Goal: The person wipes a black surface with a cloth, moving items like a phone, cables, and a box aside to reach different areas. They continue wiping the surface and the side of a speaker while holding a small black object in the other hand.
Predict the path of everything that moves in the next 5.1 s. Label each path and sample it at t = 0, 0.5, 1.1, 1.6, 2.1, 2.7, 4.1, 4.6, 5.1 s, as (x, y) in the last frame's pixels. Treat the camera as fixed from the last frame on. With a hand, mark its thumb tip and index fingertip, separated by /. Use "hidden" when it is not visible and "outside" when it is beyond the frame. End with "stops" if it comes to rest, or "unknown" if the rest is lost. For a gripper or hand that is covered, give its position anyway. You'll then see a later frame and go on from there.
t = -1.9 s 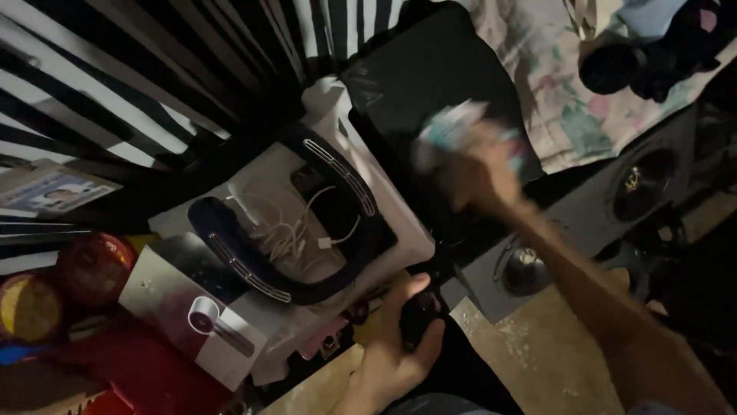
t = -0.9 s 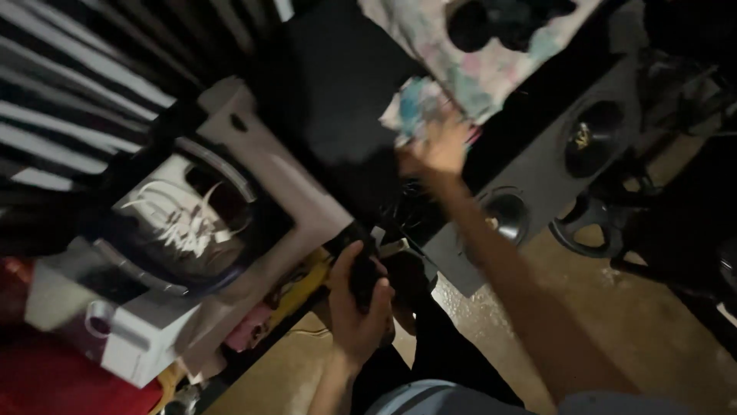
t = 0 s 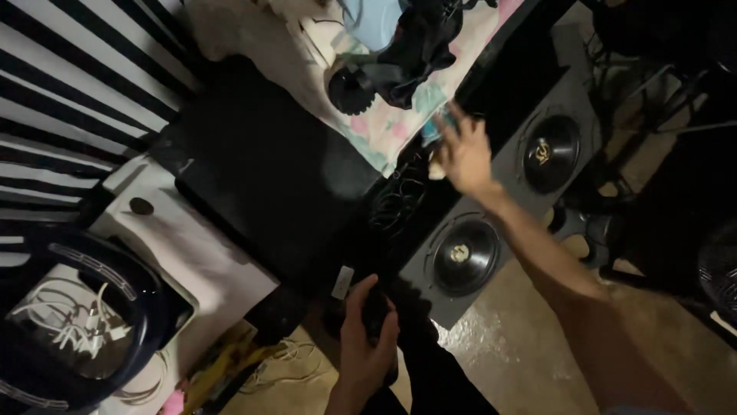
teal plaid cloth: (438, 136) (430, 127) (428, 132) (465, 79) (392, 178) (370, 197) (193, 171) (295, 195) (284, 191)
small black spray bottle: (375, 314) (393, 270) (372, 291) (381, 291) (390, 289) (342, 313) (226, 374) (240, 386) (272, 382)
left hand: (395, 311)/(373, 273) (413, 271)/(394, 235) (391, 293)/(372, 261) (397, 291)/(380, 259) (407, 290)/(390, 257) (360, 315)/(342, 280) (242, 383)/(233, 340) (258, 392)/(232, 351) (293, 386)/(266, 342)
right hand: (446, 148)/(435, 115) (424, 151)/(425, 114) (442, 153)/(431, 134) (471, 91)/(470, 64) (396, 195)/(401, 168) (366, 195)/(366, 182) (197, 202)/(174, 173) (294, 231)/(280, 209) (292, 220)/(280, 189)

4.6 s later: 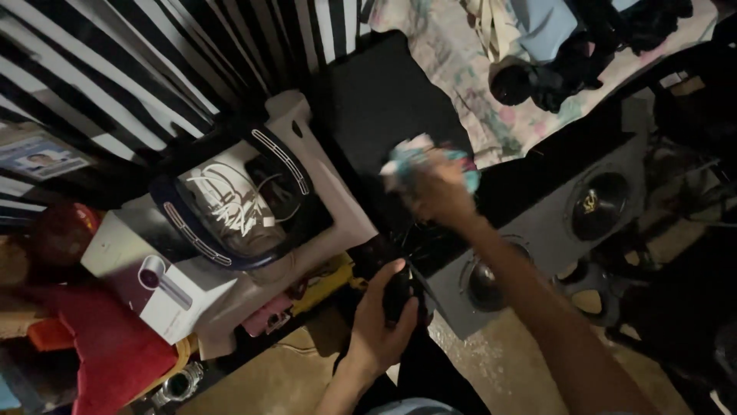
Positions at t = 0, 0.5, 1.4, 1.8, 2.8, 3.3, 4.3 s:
teal plaid cloth: (426, 165) (414, 159) (393, 220) (363, 273) (303, 365) (345, 360) (387, 326)
small black spray bottle: (398, 294) (426, 298) (368, 297) (345, 299) (254, 394) (288, 388) (345, 339)
navy U-shaped neck fan: (236, 202) (236, 202) (236, 202) (236, 202) (246, 205) (326, 135) (380, 136)
left hand: (413, 303)/(396, 263) (444, 305)/(427, 264) (387, 299)/(354, 267) (367, 299)/(339, 263) (285, 379)/(247, 364) (322, 377)/(284, 355) (368, 339)/(340, 312)
right hand: (413, 195)/(407, 173) (411, 187)/(412, 156) (407, 234)/(393, 216) (378, 289)/(369, 254) (299, 257)/(287, 236) (364, 213)/(365, 201) (414, 185)/(397, 162)

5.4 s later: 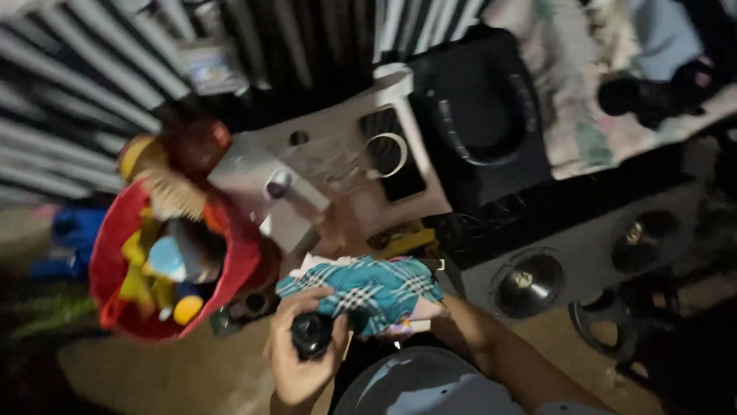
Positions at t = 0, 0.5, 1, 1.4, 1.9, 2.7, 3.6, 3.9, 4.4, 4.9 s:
teal plaid cloth: (371, 293) (437, 278) (452, 264) (473, 247) (542, 172) (472, 59) (468, 71) (506, 51) (525, 105) (504, 105)
small black spray bottle: (311, 334) (374, 302) (400, 277) (422, 250) (498, 180) hidden hidden hidden hidden hidden
white product box: (271, 194) (483, 97) (488, 95) stops
left hand: (345, 315)/(312, 301) (405, 297)/(382, 269) (428, 280)/(407, 250) (446, 256)/(431, 227) (517, 182)/(509, 151) (490, 186)/(486, 138) (482, 186)/(483, 139) (490, 194)/(484, 140) (488, 210)/(488, 165) (501, 237)/(501, 189)
right hand: (324, 207)/(324, 181) (460, 162)/(516, 115) (475, 143)/(511, 111) (481, 145)/(508, 116) (567, 169)/(549, 156) (460, 74)/(458, 47) (459, 90)/(458, 58) (513, 54)/(521, 42) (530, 116)/(530, 111) (516, 129)/(514, 100)

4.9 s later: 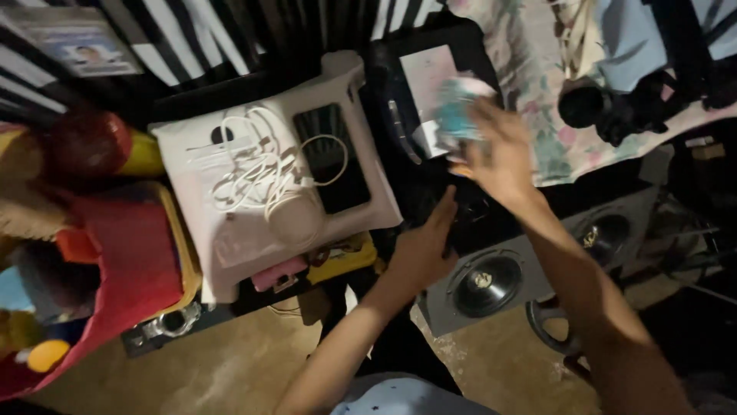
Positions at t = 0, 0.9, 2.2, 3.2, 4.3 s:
teal plaid cloth: (458, 113) (446, 120) (502, 206) (460, 230) (499, 231)
small black spray bottle: hidden (427, 229) (455, 218) (411, 260) (438, 259)
white handheld fan with strap: (578, 32) (578, 32) outside (439, 72) (440, 82)
black folded selfie stick: (686, 52) (686, 52) (686, 52) (686, 52) (579, 55)
left hand: (450, 258)/(452, 206) (433, 241)/(427, 192) (468, 234)/(466, 192) (425, 277)/(426, 238) (459, 271)/(457, 235)
right hand: (471, 141)/(470, 109) (460, 142)/(451, 114) (555, 42)/(603, 4) (430, 112)/(467, 77) (573, 112)/(605, 83)

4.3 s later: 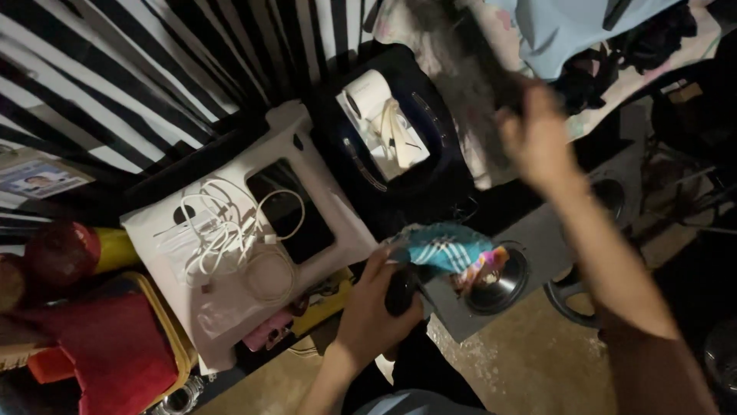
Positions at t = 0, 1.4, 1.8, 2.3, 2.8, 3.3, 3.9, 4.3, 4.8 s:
teal plaid cloth: (451, 251) (508, 249) (512, 278) (535, 332) (519, 393) outside outside (678, 285) (685, 272)
small black spray bottle: (400, 292) (478, 265) (489, 293) (508, 348) outside outside (684, 292) (628, 307) (634, 293)
black folded selfie stick: (489, 63) (460, 131) stops
black tripod with lamp: (618, 12) (618, 12) (618, 12) (618, 12) (618, 12) (618, 12) (618, 12) outside outside
left hand: (421, 299)/(414, 264) (493, 280)/(488, 241) (511, 299)/(502, 275) (529, 349)/(509, 314) outside outside/(585, 393) (708, 281)/(694, 272) (646, 292)/(629, 286) (653, 279)/(636, 271)
right hand: (504, 114)/(524, 82) (505, 270)/(487, 222) (524, 280)/(513, 263) (540, 326)/(517, 311) (536, 399)/(503, 386) outside/(605, 388) (652, 44)/(676, 6) outside outside

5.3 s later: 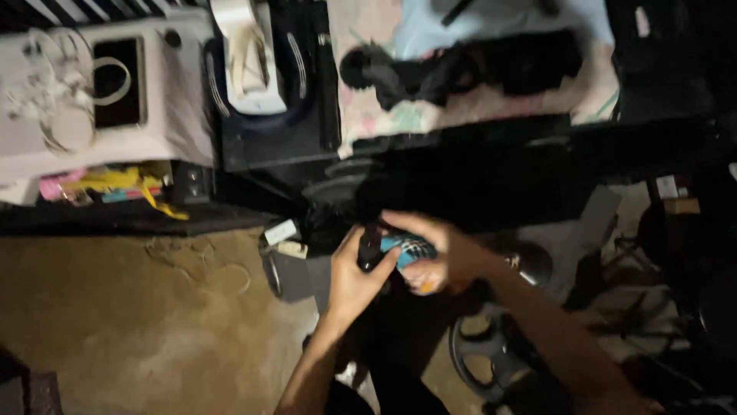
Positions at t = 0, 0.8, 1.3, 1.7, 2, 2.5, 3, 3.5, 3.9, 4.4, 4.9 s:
teal plaid cloth: (412, 259) (421, 266) (400, 288) (419, 215) (430, 177) (410, 145) (395, 141) (323, 152) (283, 154) (289, 148) (319, 149)
small black spray bottle: (370, 247) (317, 256) (287, 276) (303, 226) (301, 197) (294, 210) (287, 222) (282, 233) (294, 252) (301, 249) (308, 243)
left hand: (395, 249)/(382, 235) (329, 251)/(314, 230) (293, 261)/(280, 236) (305, 213)/(294, 193) (307, 192)/(295, 175) (284, 180)/(268, 169) (287, 163)/(280, 158) (287, 230)/(271, 219) (299, 246)/(284, 238) (302, 243)/(290, 234) (310, 240)/(298, 230)
right hand: (406, 267)/(389, 216) (438, 254)/(429, 258) (425, 280)/(420, 270) (427, 215)/(426, 211) (419, 184)/(439, 167) (402, 150)/(421, 142) (405, 135)/(408, 125) (310, 157)/(308, 144) (292, 160)/(290, 145) (279, 156)/(274, 142) (326, 155)/(315, 141)

